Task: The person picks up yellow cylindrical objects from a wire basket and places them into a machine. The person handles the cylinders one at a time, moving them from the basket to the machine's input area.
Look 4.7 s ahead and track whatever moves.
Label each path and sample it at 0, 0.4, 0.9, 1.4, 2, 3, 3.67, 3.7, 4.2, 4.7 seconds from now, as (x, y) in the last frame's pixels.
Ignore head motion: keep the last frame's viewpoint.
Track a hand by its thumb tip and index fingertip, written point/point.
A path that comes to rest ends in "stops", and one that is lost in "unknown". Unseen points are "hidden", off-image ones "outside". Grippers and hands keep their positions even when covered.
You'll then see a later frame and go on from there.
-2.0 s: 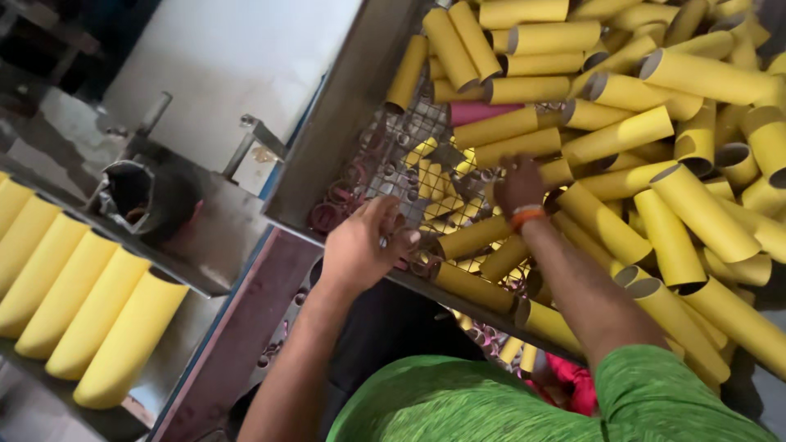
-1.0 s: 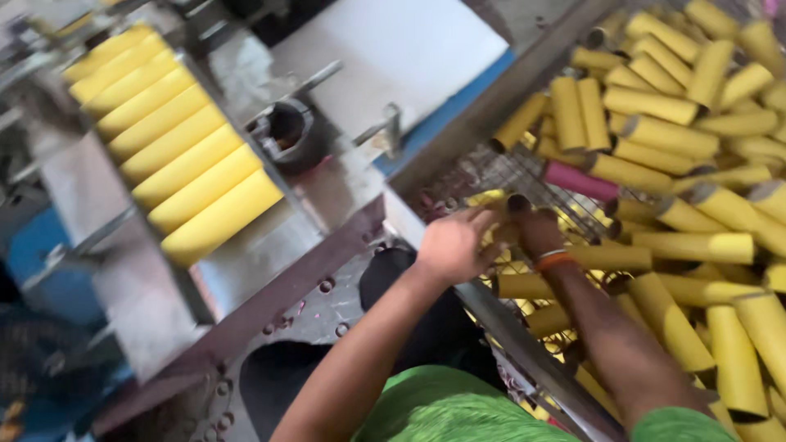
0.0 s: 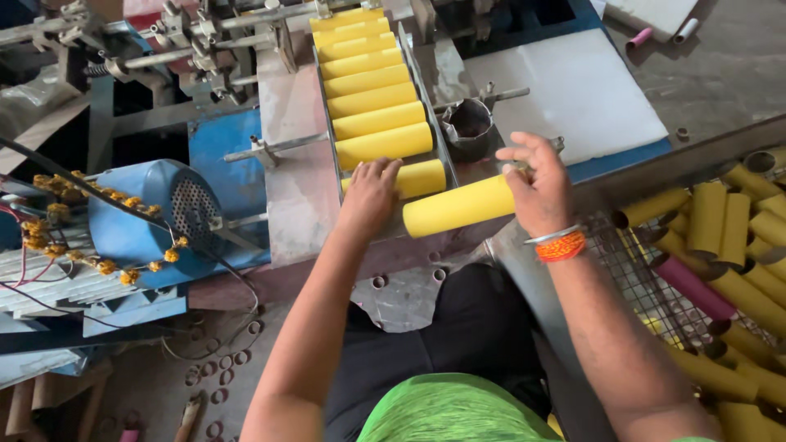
yellow cardboard tube: (395, 182) (382, 127) stops
yellow cardboard tube: (462, 205) (397, 190) (385, 147) stops
yellow cardboard tube: hidden hidden (601, 273) (564, 265) (572, 268) (399, 185) (395, 161) (395, 164) (374, 143) (380, 106)
yellow cardboard tube: hidden hidden (596, 345) (571, 345) (550, 318) (491, 69) (478, 85) (478, 89) (444, 126) (393, 167)
left hand: (404, 193)/(401, 159) (399, 203)/(408, 168) (592, 274)/(605, 241) (615, 280)/(609, 259) (615, 273)/(601, 258) (411, 208)/(403, 161) (391, 186)/(396, 160) (391, 186)/(397, 161) (415, 182)/(396, 144) (415, 177)/(419, 146)
right hand: (508, 172)/(516, 138) (491, 175)/(499, 149) (615, 329)/(622, 313) (569, 306)/(572, 290) (577, 300)/(576, 296) (526, 53)/(518, 36) (487, 73)/(478, 62) (483, 73)/(474, 63) (489, 106)/(489, 88) (609, 199)/(610, 189)

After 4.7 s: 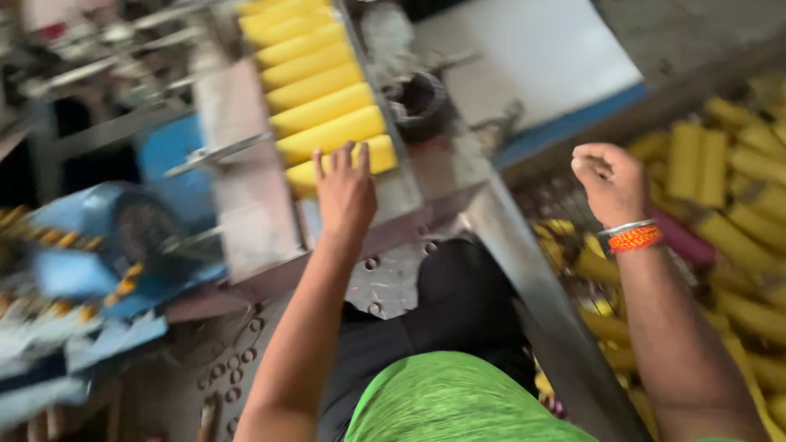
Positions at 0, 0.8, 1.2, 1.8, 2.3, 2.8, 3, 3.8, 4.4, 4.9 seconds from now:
yellow cardboard tube: (341, 166) (316, 118) (316, 118) (316, 118) (316, 118) (316, 118) (316, 118) (316, 118) (316, 118) hidden
yellow cardboard tube: hidden (649, 299) (648, 307) (637, 190) (340, 144) (314, 115) stops
yellow cardboard tube: hidden hidden hidden (644, 228) (354, 179) (323, 144) stops
yellow cardboard tube: hidden hidden hidden hidden hidden hidden hidden hidden (634, 175) (333, 177)
yellow cardboard tube: hidden hidden hidden hidden hidden hidden hidden hidden (641, 233) (358, 192)
left hand: (366, 173)/(364, 139) (584, 231)/(563, 218) (585, 229)/(567, 217) (612, 243)/(611, 172) (393, 189)/(371, 140) (425, 180)/(404, 136) (552, 221)/(550, 171) (568, 223)/(558, 199) (585, 277)/(590, 169) (366, 223)/(348, 156)
right hand: (574, 160)/(574, 149) (654, 273)/(698, 262) (681, 281)/(682, 272) (671, 207)/(678, 182) (393, 125)/(390, 109) (576, 177)/(586, 152) (590, 269)/(597, 253) (535, 296)/(537, 275) (712, 207)/(689, 196) (426, 168)/(410, 157)

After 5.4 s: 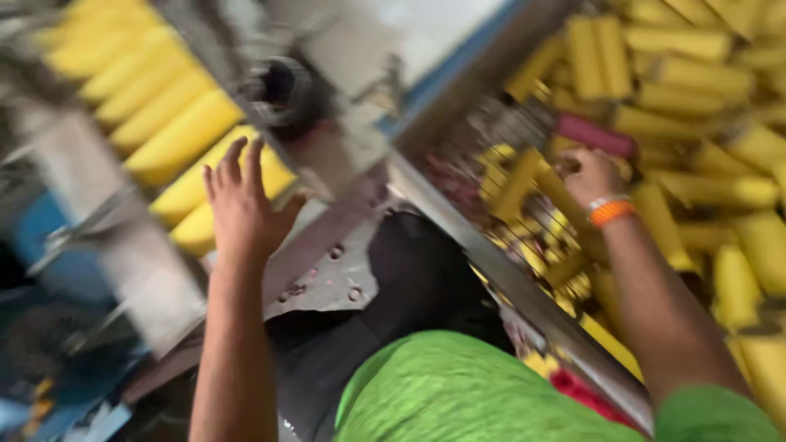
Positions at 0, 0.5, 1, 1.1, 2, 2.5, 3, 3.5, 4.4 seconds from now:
yellow cardboard tube: hidden (537, 173) (519, 166) (507, 170) (488, 194) (350, 350) (377, 232) (219, 205) (148, 116)
yellow cardboard tube: hidden (550, 187) (536, 153) (525, 182) (591, 227) (429, 235) (408, 213) (328, 180) (173, 136)
left hand: (312, 196)/(261, 135) (498, 194)/(488, 164) (498, 191)/(481, 172) (498, 190)/(482, 173) (506, 196)/(496, 137) (415, 206)/(400, 146) (420, 228)/(382, 192) (238, 193)/(227, 162) (380, 376)/(397, 357)
right hand: (563, 169)/(562, 157) (531, 202)/(569, 184) (516, 161)/(545, 133) (506, 163)/(526, 133) (542, 176)/(549, 157) (409, 150)/(405, 140) (402, 140)/(403, 138) (372, 101)/(368, 86) (541, 143)/(546, 133)

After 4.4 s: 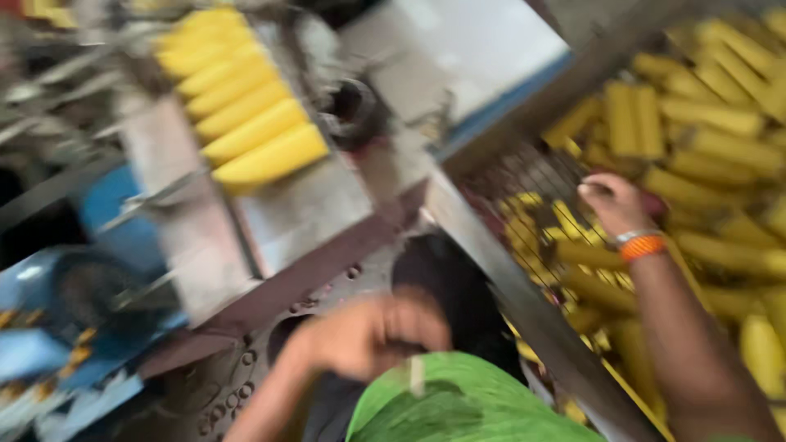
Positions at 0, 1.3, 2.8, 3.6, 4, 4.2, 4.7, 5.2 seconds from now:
yellow cardboard tube: hidden (590, 204) (281, 144) (261, 121) stops
yellow cardboard tube: hidden (616, 257) (299, 171) (274, 142) stops
yellow cardboard tube: hidden hidden hidden (604, 217) (597, 214) (599, 181) (312, 179) (267, 133)
yellow cardboard tube: hidden hidden hidden (589, 226) (577, 231) (591, 218) (321, 212) (293, 161)
left hand: (414, 369)/(432, 354) (443, 340)/(441, 312) (316, 190)/(298, 133) (538, 219)/(527, 205) (551, 215)/(538, 195) (582, 232)/(576, 159) (352, 230)/(310, 148) (353, 209)/(342, 146)
right hand: (579, 190)/(583, 182) (636, 209)/(627, 204) (590, 228)/(592, 216) (621, 225)/(638, 216) (609, 228)/(621, 217) (628, 197)/(647, 173) (348, 173)/(335, 155) (560, 211)/(563, 196)

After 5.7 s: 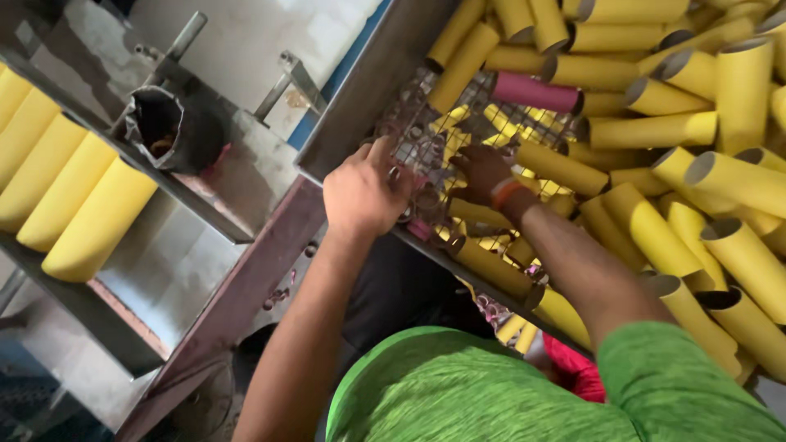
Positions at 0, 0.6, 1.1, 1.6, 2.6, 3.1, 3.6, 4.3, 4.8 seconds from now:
yellow cardboard tube: (481, 216) (503, 231) (519, 214) (429, 165) (73, 198) stops
yellow cardboard tube: hidden hidden (536, 232) (449, 204) (97, 197) stops
pink cardboard ring: hidden hidden (501, 193) (445, 221) hidden hidden hidden hidden hidden
yellow cardboard tube: (456, 31) (456, 31) (456, 31) (456, 31) (456, 31) (456, 31) (464, 39) (461, 80) (425, 137)
yellow cardboard tube: (463, 68) (463, 68) (463, 68) (463, 68) (463, 68) (463, 68) (461, 87) (464, 145) (369, 228)
left hand: (410, 171)/(395, 140) (415, 172)/(395, 156) (419, 175)/(405, 171) (458, 271)/(417, 191) (237, 398)/(225, 398) (372, 242)/(365, 224) (419, 169)/(395, 168) (421, 162)/(399, 158) (424, 217)/(392, 174)
right hand: (454, 194)/(453, 160) (475, 212)/(490, 200) (506, 197)/(519, 199) (449, 207)/(456, 179) (171, 163)/(135, 156) (495, 189)/(497, 182) (445, 91)/(474, 42) (473, 111)/(485, 104) (507, 133)/(497, 120)

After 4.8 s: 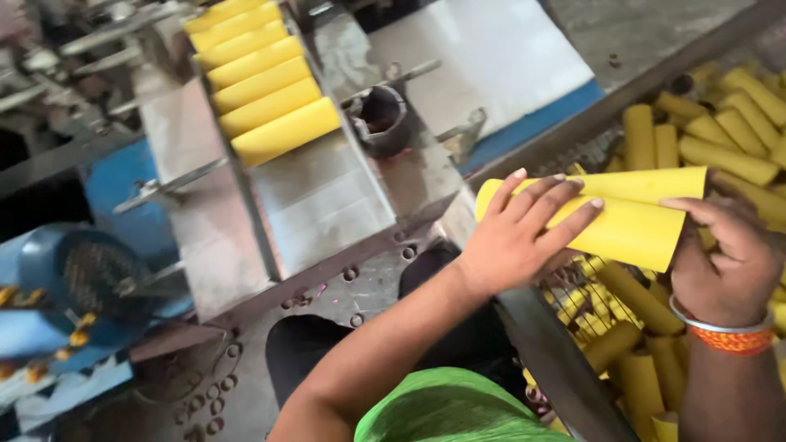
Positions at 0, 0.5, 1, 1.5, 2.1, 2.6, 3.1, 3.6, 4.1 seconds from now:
yellow cardboard tube: (632, 187) (287, 203) (252, 163) (271, 112) stops
yellow cardboard tube: (582, 225) (354, 78) (348, 88) (290, 180) (272, 129) stops
yellow cardboard tube: hidden hidden hidden hidden (570, 248) (574, 243) (572, 251) (624, 215) (413, 153)
yellow cardboard tube: hidden hidden hidden hidden (600, 278) (621, 279) (601, 272) (669, 230) (434, 261)
left hand: (577, 251)/(598, 201) (310, 217)/(291, 176) (305, 199)/(262, 162) (282, 188)/(278, 164) (526, 239)/(532, 205) (541, 247)/(537, 227) (548, 244)/(538, 233) (551, 245)/(549, 214) (422, 192)/(399, 126)
right hand: (670, 217)/(667, 204) (385, 64)/(363, 28) (370, 65)/(354, 37) (395, 166)/(391, 151) (571, 297)/(588, 276) (613, 262)/(632, 261) (583, 294)/(601, 299) (634, 235)/(633, 226) (513, 153)/(516, 128)

